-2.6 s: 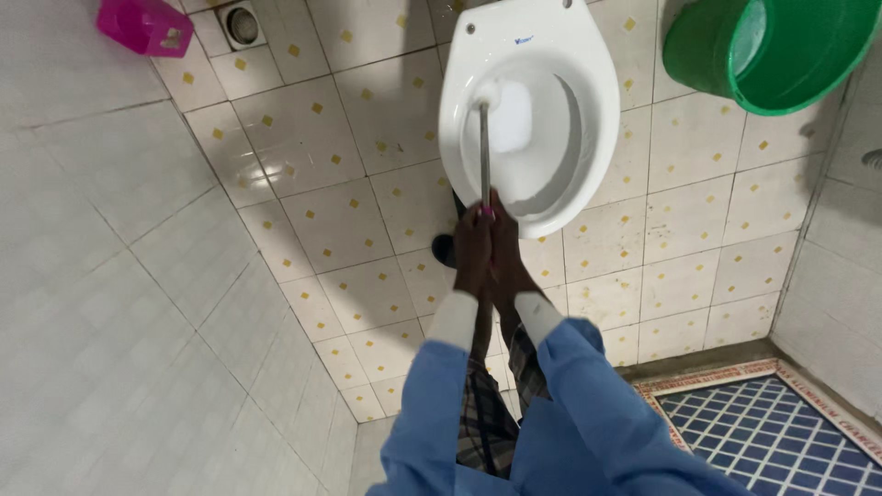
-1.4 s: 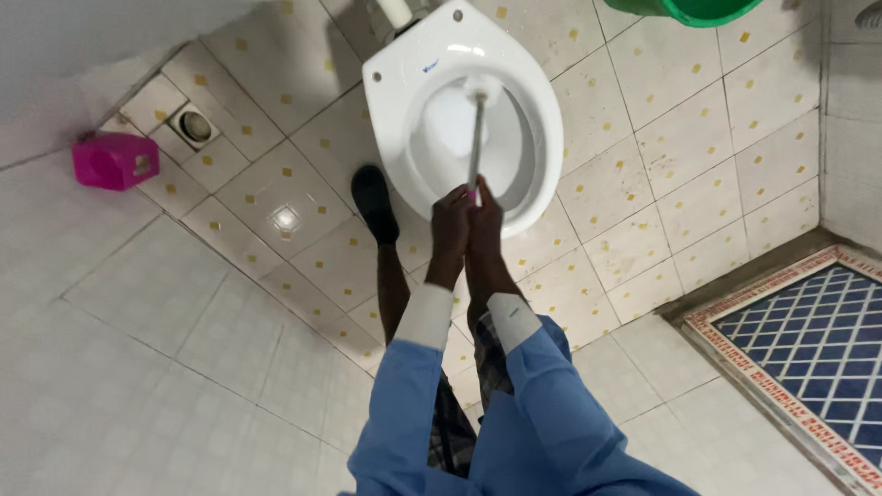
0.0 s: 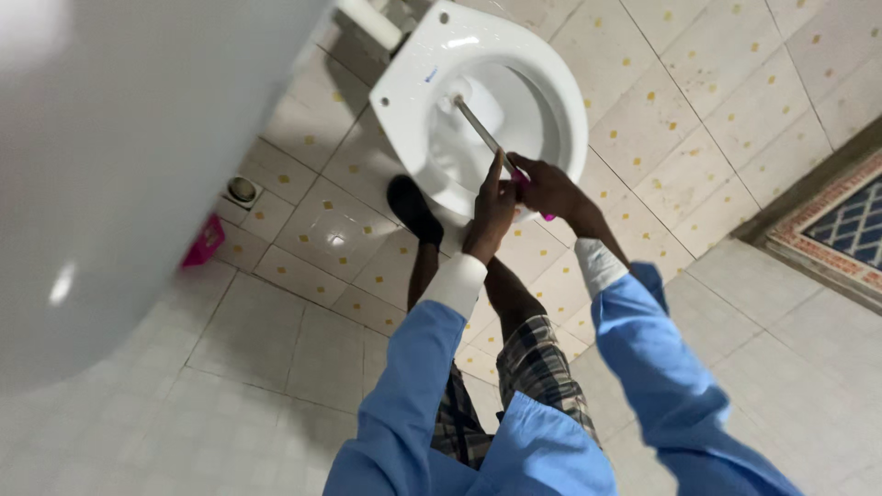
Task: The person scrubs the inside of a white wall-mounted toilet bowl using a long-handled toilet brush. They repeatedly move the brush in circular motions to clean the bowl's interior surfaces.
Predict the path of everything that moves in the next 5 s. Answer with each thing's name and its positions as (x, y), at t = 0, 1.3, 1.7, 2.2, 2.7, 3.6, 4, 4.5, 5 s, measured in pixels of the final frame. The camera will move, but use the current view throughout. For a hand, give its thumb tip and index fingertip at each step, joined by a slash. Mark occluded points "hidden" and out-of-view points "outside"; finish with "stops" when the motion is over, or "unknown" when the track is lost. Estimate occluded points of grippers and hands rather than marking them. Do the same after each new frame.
toilet brush with pink handle: (493, 145) (548, 187) (561, 236) (553, 209) (553, 189) (570, 200) (577, 250) (496, 271) (469, 237)
left hand: (513, 186)/(501, 154) (547, 211)/(540, 189) (559, 261)/(549, 243) (558, 229)/(553, 210) (565, 208)/(554, 194) (574, 240)/(583, 235) (586, 282)/(592, 282) (504, 296)/(496, 281) (464, 281)/(473, 259)
right hand: (515, 187)/(508, 153) (559, 235)/(552, 205) (560, 282)/(559, 259) (563, 242)/(553, 229) (570, 221)/(560, 208) (591, 239)/(581, 219) (594, 303)/(586, 271) (510, 321)/(502, 300) (481, 294)/(475, 270)

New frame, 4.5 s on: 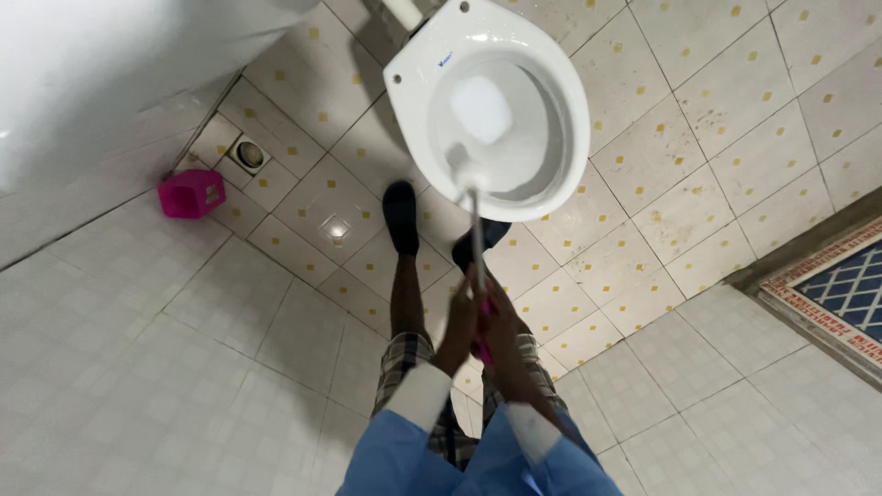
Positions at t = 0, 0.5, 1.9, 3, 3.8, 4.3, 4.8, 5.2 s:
toilet brush with pink handle: (478, 255) (456, 215) (509, 143) (582, 224) (613, 258) (606, 253) (634, 225) (640, 184)
left hand: (482, 280)/(478, 267) (444, 257)/(457, 238) (501, 172)/(499, 152) (587, 251)/(585, 228) (626, 285)/(614, 261) (613, 269)/(596, 252) (646, 250)/(639, 228) (646, 229)/(646, 207)
right hand: (483, 303)/(479, 283) (458, 271)/(457, 248) (503, 184)/(496, 163) (586, 274)/(581, 244) (633, 313)/(621, 281) (623, 289)/(613, 268) (640, 266)/(627, 241) (659, 231)/(642, 206)

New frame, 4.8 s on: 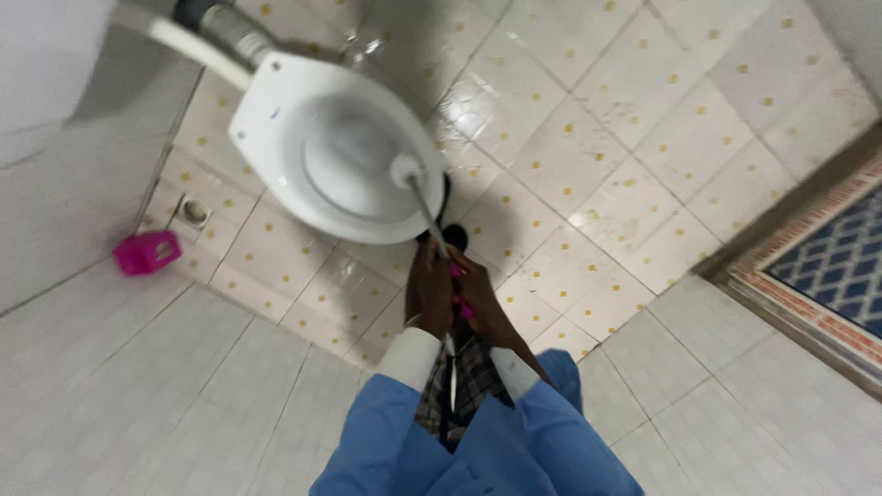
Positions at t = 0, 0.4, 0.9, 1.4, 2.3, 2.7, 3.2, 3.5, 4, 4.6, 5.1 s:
toilet brush with pink handle: (434, 231) (422, 192) (417, 205) (411, 197) (442, 192) (365, 128) (357, 135) (377, 153) (310, 153) (354, 141) (287, 121)
left hand: (444, 254)/(442, 233) (431, 235)/(425, 213) (432, 234)/(424, 216) (429, 220)/(422, 200) (468, 202)/(454, 194) (405, 140)/(393, 127) (395, 148)/(384, 133) (408, 166)/(398, 151) (349, 158)/(338, 150) (385, 148)/(377, 141) (329, 126)/(319, 126)
right hand: (446, 269)/(438, 246) (448, 234)/(441, 212) (437, 243)/(430, 219) (431, 222)/(421, 211) (478, 208)/(459, 199) (405, 137)/(391, 138) (381, 152)/(367, 151) (409, 171)/(396, 159) (329, 167)/(317, 158) (385, 152)/(368, 141) (327, 139)/(316, 129)

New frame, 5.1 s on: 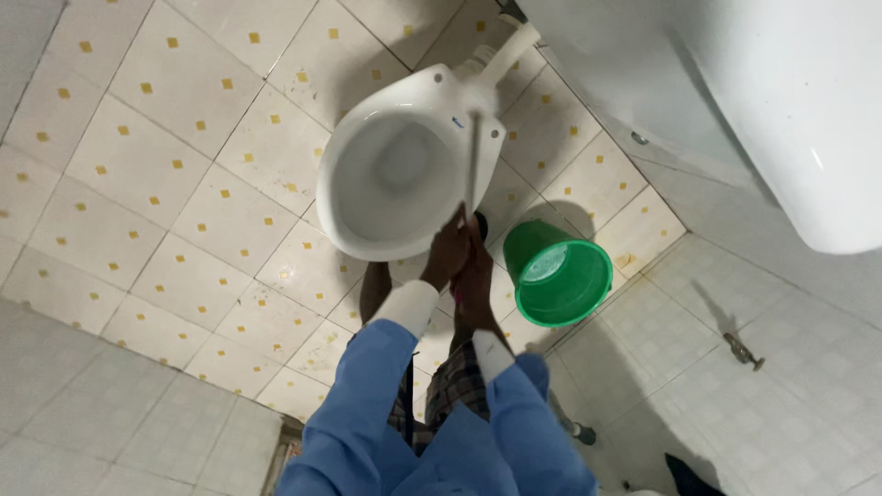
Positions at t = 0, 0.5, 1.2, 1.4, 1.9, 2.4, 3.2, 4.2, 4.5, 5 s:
toilet brush with pink handle: (471, 186) (481, 180) (468, 251) (461, 239) (428, 199) (416, 203) (382, 242) (434, 217) (405, 218) (446, 226)
left hand: (464, 221)/(460, 199) (482, 220)/(476, 197) (477, 271)/(472, 256) (470, 261)/(457, 244) (446, 204)/(450, 193) (430, 222)/(428, 211) (410, 248)/(400, 241) (465, 258)/(448, 235) (428, 244)/(417, 216) (488, 226)/(457, 203)
right hand: (465, 243)/(467, 221) (485, 236)/(486, 215) (487, 282)/(481, 267) (474, 264)/(469, 256) (443, 211)/(441, 209) (439, 220)/(433, 207) (410, 270)/(403, 278) (461, 250)/(457, 229) (446, 240)/(432, 224) (482, 229)/(466, 219)

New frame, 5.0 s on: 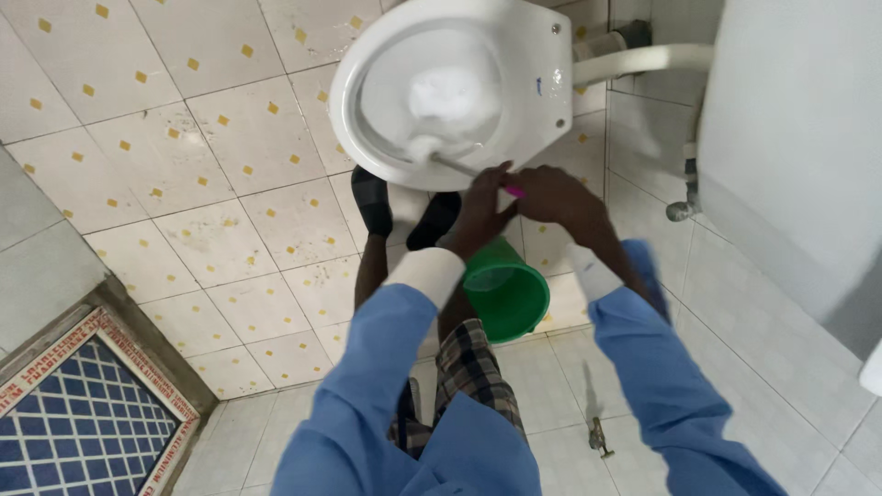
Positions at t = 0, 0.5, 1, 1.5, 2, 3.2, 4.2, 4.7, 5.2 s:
toilet brush with pink handle: (482, 176) (438, 191) (486, 128) (402, 184) (404, 193) (314, 134) (392, 170) (430, 148) (453, 111)
left hand: (522, 204)/(512, 160) (485, 222)/(474, 197) (492, 181)/(480, 158) (428, 224)/(417, 203) (423, 222)/(414, 205) (300, 177)/(307, 159) (355, 213)/(367, 204) (401, 179)/(404, 170) (440, 145)/(437, 128)
right hand: (517, 202)/(505, 184) (474, 243)/(465, 212) (498, 181)/(485, 165) (426, 235)/(420, 206) (428, 247)/(425, 207) (304, 176)/(284, 174) (374, 190)/(372, 174) (415, 172)/(398, 165) (445, 129)/(438, 121)

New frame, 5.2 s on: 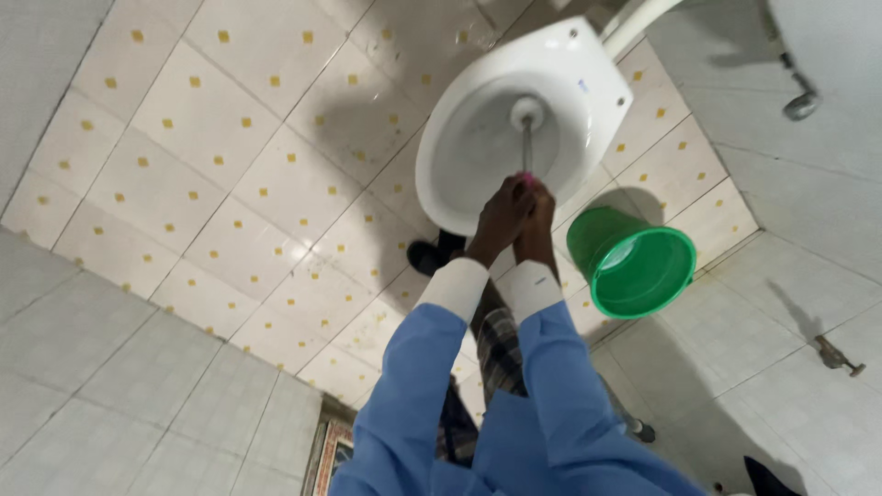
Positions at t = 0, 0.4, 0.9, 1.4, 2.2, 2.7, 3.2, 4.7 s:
toilet brush with pink handle: (528, 160) (516, 145) (509, 155) (467, 160) (501, 127) (516, 137) (528, 128) (522, 188)
left hand: (533, 194)/(519, 178) (515, 187)/(506, 172) (496, 197)/(491, 182) (444, 200)/(446, 191) (460, 171)/(459, 180) (490, 173)/(494, 175) (530, 156)/(524, 150) (514, 240)/(507, 220)
right hand: (530, 179)/(519, 174) (526, 163)/(512, 166) (509, 169)/(502, 182) (460, 173)/(456, 185) (477, 161)/(474, 152) (502, 173)/(492, 160) (524, 162)/(518, 156) (502, 241)/(496, 228)

